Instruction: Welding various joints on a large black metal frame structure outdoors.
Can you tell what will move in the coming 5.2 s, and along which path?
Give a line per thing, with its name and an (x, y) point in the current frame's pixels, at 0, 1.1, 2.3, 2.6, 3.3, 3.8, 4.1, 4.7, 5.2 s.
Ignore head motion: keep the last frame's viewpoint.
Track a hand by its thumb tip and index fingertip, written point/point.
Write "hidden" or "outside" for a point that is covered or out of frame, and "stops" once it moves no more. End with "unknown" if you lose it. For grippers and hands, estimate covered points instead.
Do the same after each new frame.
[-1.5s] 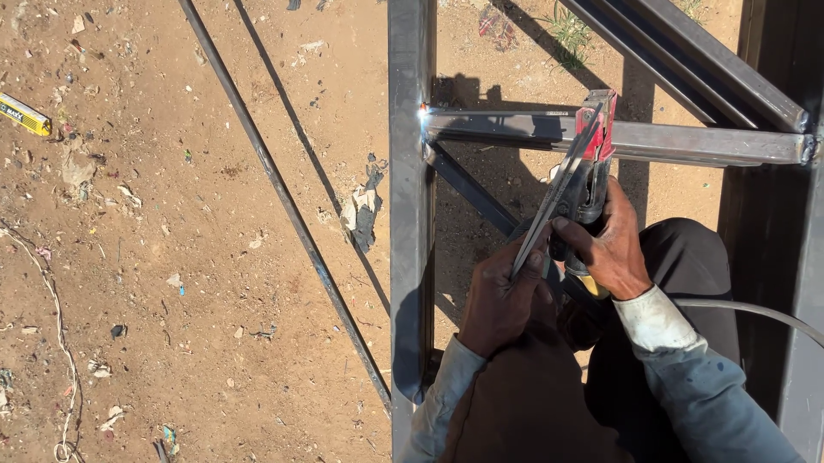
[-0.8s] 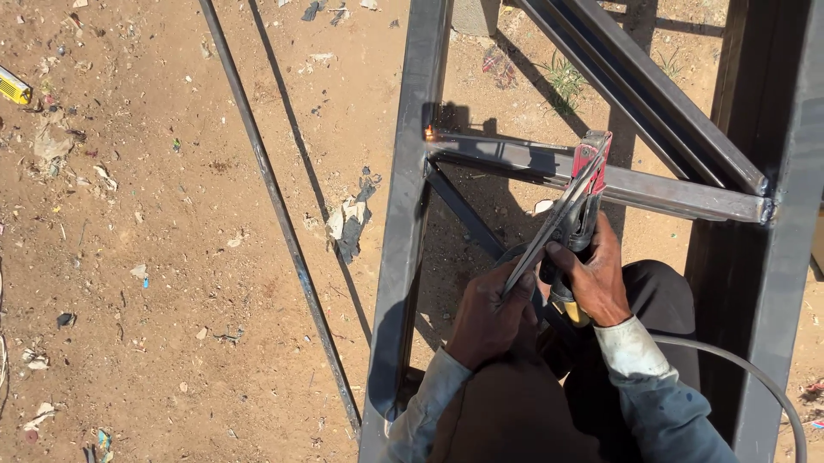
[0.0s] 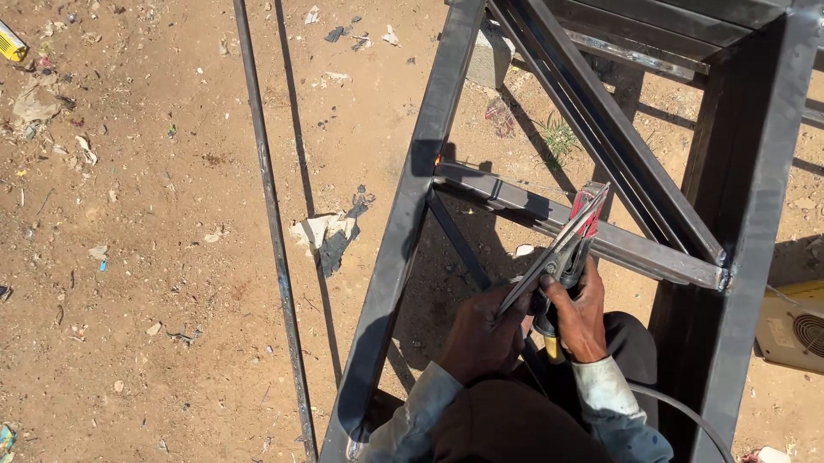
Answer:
bundle of welding rods: (547, 255) (540, 254) (537, 252) (537, 250) (533, 251) stops

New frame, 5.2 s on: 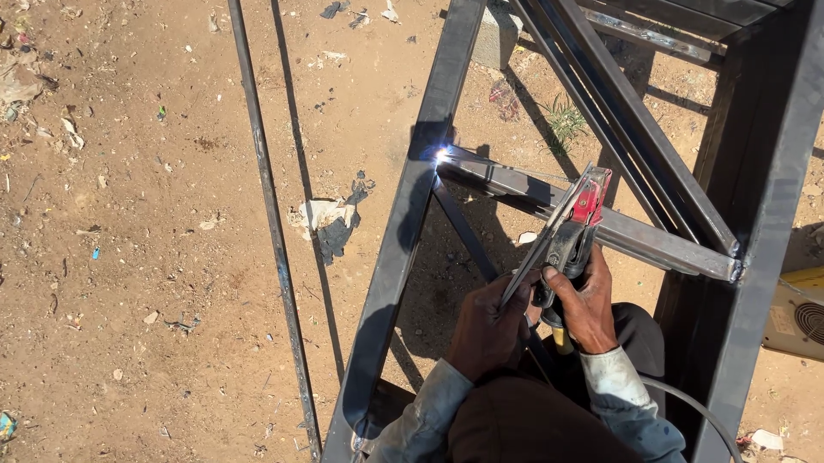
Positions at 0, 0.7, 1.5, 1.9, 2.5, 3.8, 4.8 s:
red and black electrode holder: (575, 237) (574, 237) (571, 236) (569, 233) (568, 233) (566, 231) outside
bundle of welding rods: (542, 242) (541, 239) (539, 239) (535, 238) (533, 238) (529, 236) (499, 271)
left hand: (529, 285)/(542, 274) (527, 285)/(540, 275) (526, 285)/(538, 274) (522, 283)/(535, 275) (520, 283)/(537, 275) (517, 281)/(534, 270) (511, 314)/(518, 328)
right hand: (545, 270)/(561, 241) (543, 270)/(560, 240) (541, 271)/(560, 238) (541, 271)/(559, 234) (539, 272)/(559, 233) (536, 270)/(558, 233) outside

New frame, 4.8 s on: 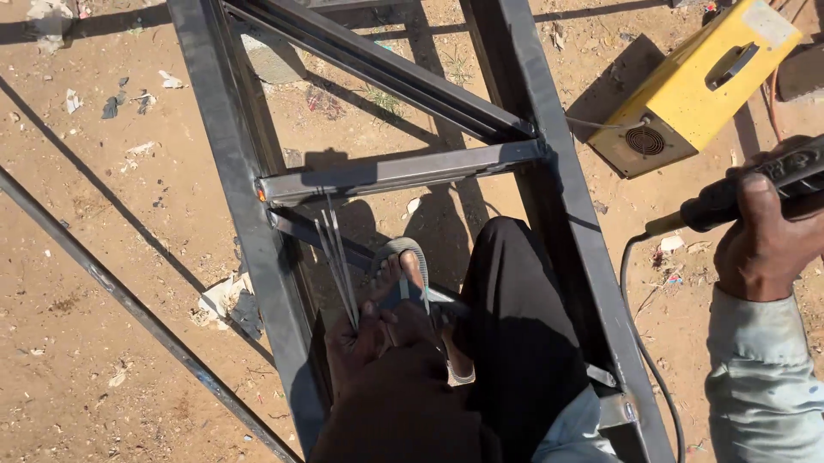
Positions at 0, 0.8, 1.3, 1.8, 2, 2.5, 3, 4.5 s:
red and black electrode holder: (779, 183) (685, 203) (684, 197) (671, 237) (674, 237) (720, 174) (711, 221) outside
bundle of welding rods: (342, 277) (402, 296) (382, 375) outside outside outside outside outside
left hand: (371, 305)/(389, 311) (399, 337)/(401, 360) unknown
right hand: (760, 186)/(809, 151) (675, 231)/(668, 212) (679, 232)/(687, 210) (664, 276)/(685, 258) (657, 284)/(678, 259) (679, 206)/(710, 204) (645, 245)/(686, 263) outside

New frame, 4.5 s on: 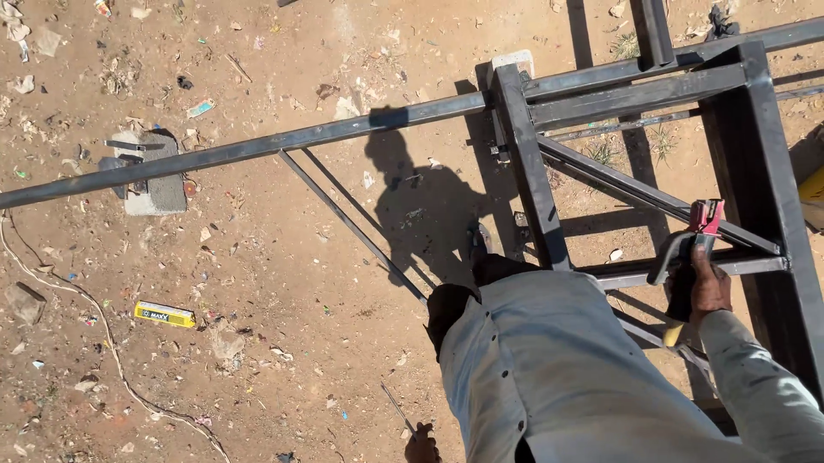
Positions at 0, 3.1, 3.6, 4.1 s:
red and black electrode holder: (693, 257) outside outside outside
bundle of welding rods: (404, 417) hidden hidden outside
right hand: (700, 247)/(687, 261) outside unknown

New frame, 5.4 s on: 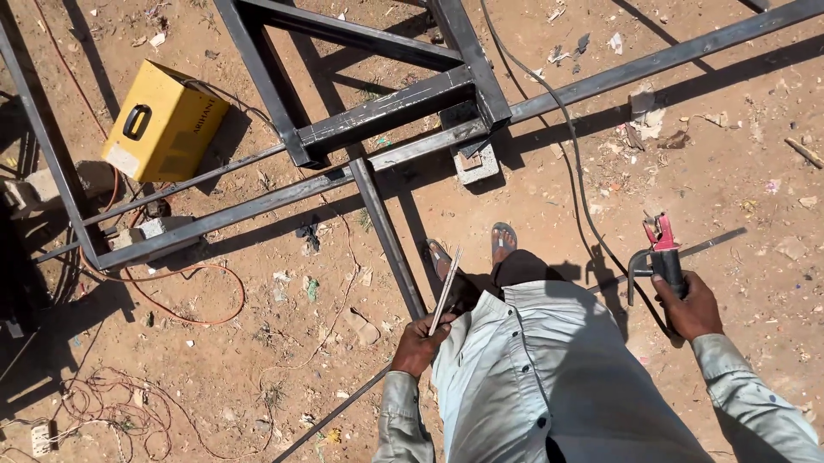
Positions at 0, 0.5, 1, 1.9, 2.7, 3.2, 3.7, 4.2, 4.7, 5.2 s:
red and black electrode holder: (666, 264) (646, 241) (696, 186) (643, 186) (572, 133) (598, 120) (580, 124) (578, 165) (540, 149) (518, 108)
bundle of welding rods: (443, 296) (376, 369) (372, 349) (338, 353) (552, 157) (575, 127) (551, 158) (529, 193) (499, 182) (504, 146)
left hand: (449, 328)/(454, 321) (382, 359)/(382, 367) (393, 359)/(395, 360) (360, 352)/(359, 346) (534, 153)/(548, 140) (560, 137)/(565, 118) (533, 158)/(546, 124) (529, 189)/(543, 161) (503, 179)/(509, 148) (491, 149)/(493, 114)
right hand: (656, 280)/(669, 282) (646, 251)/(653, 265) (688, 186)/(696, 207) (639, 193)/(646, 213) (583, 151)/(568, 166) (623, 139)/(605, 135) (600, 141)/(577, 145) (589, 184)/(575, 175) (556, 160)/(538, 167) (518, 110)/(517, 114)

